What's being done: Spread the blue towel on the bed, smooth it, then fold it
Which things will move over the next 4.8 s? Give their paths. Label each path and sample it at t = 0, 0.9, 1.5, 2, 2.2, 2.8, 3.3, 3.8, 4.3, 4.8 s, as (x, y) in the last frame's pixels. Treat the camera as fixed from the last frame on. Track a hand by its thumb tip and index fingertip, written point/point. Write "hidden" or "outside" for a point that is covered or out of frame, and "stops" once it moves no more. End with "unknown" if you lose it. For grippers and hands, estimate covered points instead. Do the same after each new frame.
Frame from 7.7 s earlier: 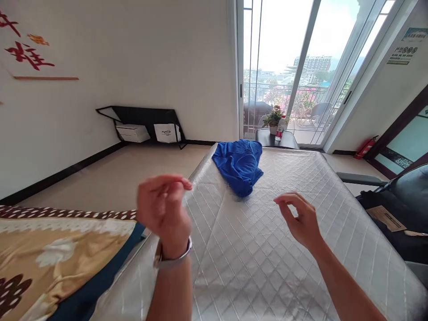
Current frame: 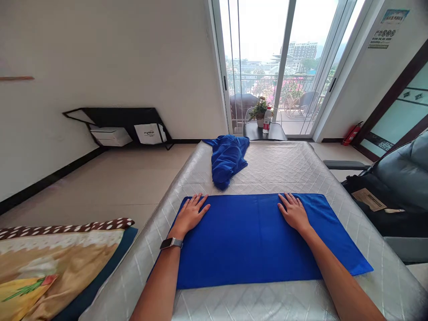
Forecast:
left hand: (209, 207)/(208, 196) (203, 201)/(202, 194) (211, 204)/(215, 199) (215, 205)/(216, 197) (214, 205)/(214, 198) (261, 207)/(262, 195) (261, 207)/(259, 193) (245, 208)/(239, 196) (202, 207)/(199, 195) (201, 207)/(198, 196)
right hand: (279, 205)/(279, 195) (319, 204)/(319, 197) (236, 212)/(233, 211) (219, 211)/(220, 199) (225, 211)/(228, 198) (256, 209)/(256, 196) (257, 208)/(256, 195) (272, 206)/(275, 195) (315, 203)/(319, 195) (315, 205)/(319, 196)

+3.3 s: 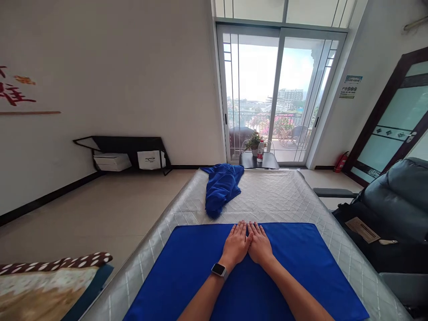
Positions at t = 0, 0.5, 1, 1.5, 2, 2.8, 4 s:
left hand: (251, 237)/(249, 222) (234, 238)/(230, 225) (191, 238)/(189, 225) (190, 238)/(189, 225) (213, 237)/(209, 223) (249, 261)/(247, 239) (174, 264)/(174, 245)
right hand: (247, 239)/(247, 224) (262, 237)/(265, 224) (306, 233)/(309, 224) (306, 234)/(310, 225) (285, 240)/(287, 226) (247, 259)/(250, 241) (314, 258)/(316, 243)

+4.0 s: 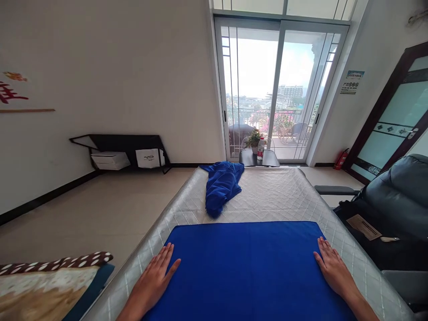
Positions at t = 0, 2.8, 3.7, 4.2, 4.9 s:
left hand: (175, 264)/(174, 245) (184, 287)/(181, 261) (246, 253)/(242, 234) (190, 246)/(186, 232) (188, 241)/(181, 229)
right hand: (316, 256)/(318, 240) (307, 269)/(308, 248) (255, 246)/(260, 232) (308, 246)/(312, 233) (308, 242)/(311, 231)

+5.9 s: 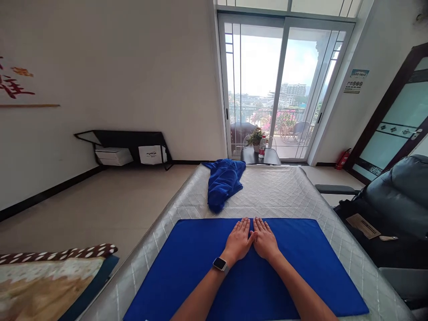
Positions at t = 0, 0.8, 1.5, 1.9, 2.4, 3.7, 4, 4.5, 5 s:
left hand: (255, 233)/(251, 220) (193, 228)/(191, 218) (196, 226)/(196, 217) (250, 232)/(252, 221) (252, 233)/(253, 222) (185, 227)/(186, 216) (221, 234)/(224, 221) (247, 252)/(250, 234) (226, 255)/(229, 237)
right hand: (252, 231)/(254, 219) (311, 228)/(311, 218) (303, 228)/(304, 218) (251, 234)/(250, 221) (251, 234)/(250, 221) (307, 229)/(310, 220) (270, 234)/(272, 221) (250, 247)/(250, 232) (270, 249)/(272, 234)

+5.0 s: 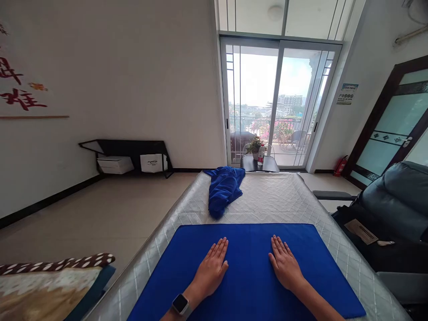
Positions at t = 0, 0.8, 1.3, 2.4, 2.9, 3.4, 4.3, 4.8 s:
left hand: (226, 260)/(229, 242) (175, 272)/(172, 253) (243, 286)/(247, 261) (184, 296)/(186, 269) unknown
right hand: (269, 254)/(271, 239) (314, 263)/(317, 248) (253, 282)/(253, 258) (302, 287)/(304, 263) unknown

